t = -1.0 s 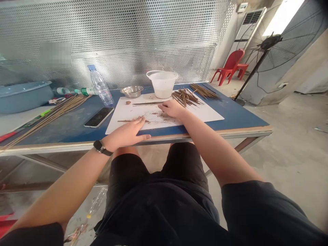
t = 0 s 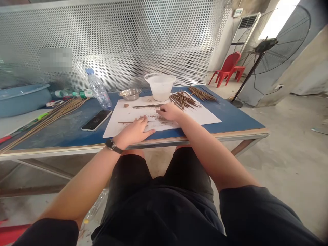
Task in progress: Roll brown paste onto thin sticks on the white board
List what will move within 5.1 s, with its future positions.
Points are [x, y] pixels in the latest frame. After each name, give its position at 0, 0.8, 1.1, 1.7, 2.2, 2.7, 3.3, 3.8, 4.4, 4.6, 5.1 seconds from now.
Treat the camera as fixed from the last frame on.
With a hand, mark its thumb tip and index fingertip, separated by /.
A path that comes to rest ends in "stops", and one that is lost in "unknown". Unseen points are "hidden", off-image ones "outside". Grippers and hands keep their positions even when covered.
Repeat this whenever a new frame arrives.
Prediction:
thin stick coated in brown paste: [137, 122] [137, 121] [137, 124] [139, 122] [141, 121] [141, 124] [142, 125] [144, 121] [146, 121] [144, 122] [148, 121]
left hand: [155, 131]/[147, 118] [150, 131]/[142, 117] [151, 141]/[144, 124] [154, 135]/[146, 119] [156, 131]/[149, 115] [155, 145]/[149, 124] [158, 144]/[151, 123] [162, 134]/[154, 117] [164, 132]/[157, 117] [164, 138]/[156, 119] [166, 135]/[158, 118]

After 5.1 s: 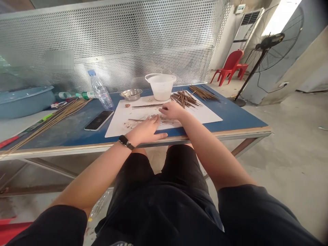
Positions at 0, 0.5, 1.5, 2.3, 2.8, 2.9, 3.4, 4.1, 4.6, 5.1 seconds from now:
left hand: [167, 134]/[159, 118] [168, 147]/[161, 126] [170, 127]/[165, 116] [125, 98]/[125, 105] [126, 100]/[125, 108] [127, 101]/[126, 108] [129, 101]/[127, 109] stops
right hand: [160, 109]/[166, 114] [161, 109]/[167, 112] [161, 108]/[169, 112] [171, 116]/[171, 119] [149, 113]/[152, 113] [135, 124]/[140, 118] [127, 137]/[137, 123] [131, 135]/[142, 122] [131, 129]/[140, 119] [131, 126]/[143, 116]

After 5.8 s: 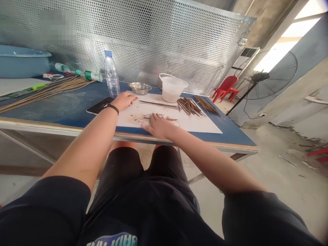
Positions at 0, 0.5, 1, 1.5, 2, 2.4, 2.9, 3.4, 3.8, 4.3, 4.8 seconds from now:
right hand: [140, 125]/[151, 115] [139, 127]/[149, 117] [141, 116]/[150, 110] [144, 124]/[152, 116] [148, 127]/[155, 118] [146, 118]/[156, 112] [144, 126]/[153, 116] [143, 128]/[153, 118] [143, 123]/[152, 115] [149, 133]/[153, 121] [150, 124]/[156, 116]

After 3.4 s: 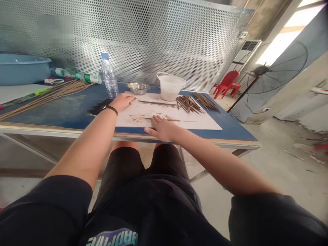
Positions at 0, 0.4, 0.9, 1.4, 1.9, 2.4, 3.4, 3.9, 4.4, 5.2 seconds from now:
right hand: [142, 127]/[152, 118] [142, 122]/[151, 114] [148, 132]/[152, 121] [149, 123]/[155, 115] [150, 132]/[155, 119] [151, 125]/[159, 116] [154, 131]/[162, 120] [156, 122]/[163, 114] [159, 119]/[161, 112] [165, 119]/[165, 112]

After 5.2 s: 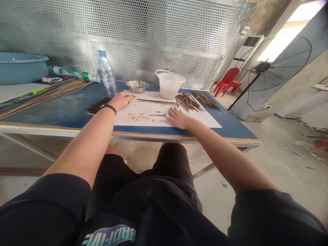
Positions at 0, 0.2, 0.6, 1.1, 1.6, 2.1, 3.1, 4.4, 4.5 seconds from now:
thin stick coated in brown paste: [167, 115] [168, 117] [170, 120] [163, 119] [157, 117] [156, 112] [157, 109] [157, 113] [157, 113]
left hand: [133, 98]/[131, 102] [133, 98]/[131, 102] [134, 99]/[131, 102] [134, 98]/[131, 103] [135, 99]/[131, 103] [139, 99]/[136, 104] [146, 110]/[142, 111] [147, 104]/[143, 103] [148, 107]/[144, 104]
right hand: [164, 117]/[165, 111] [167, 122]/[169, 113] [185, 118]/[184, 114] [184, 118]/[183, 122] [145, 117]/[148, 118] [143, 112]/[143, 113] [146, 112]/[146, 108] [145, 99]/[147, 105] [146, 104]/[147, 106]

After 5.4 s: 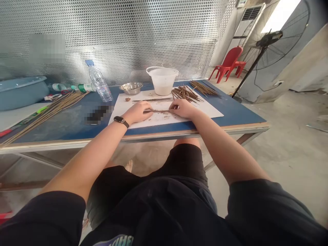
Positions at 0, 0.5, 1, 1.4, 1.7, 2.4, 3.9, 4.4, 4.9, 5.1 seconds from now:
thin stick coated in brown paste: [161, 111] [160, 112] [159, 111] [158, 109] [158, 109] [158, 109] [154, 111] [155, 112] [157, 116] [157, 114]
left hand: [153, 114]/[153, 113] [152, 113]/[150, 115] [152, 113]/[151, 113] [150, 110]/[148, 113] [150, 110]/[148, 113] [150, 111]/[147, 115] [129, 92]/[129, 102] [131, 93]/[131, 103] stops
right hand: [171, 111]/[169, 112] [170, 109]/[169, 111] [170, 108]/[166, 108] [168, 108]/[166, 111] [167, 112]/[166, 112] [165, 113]/[165, 112] [133, 109]/[140, 102] [135, 108]/[143, 101] [140, 113]/[147, 105] [140, 109]/[147, 103]

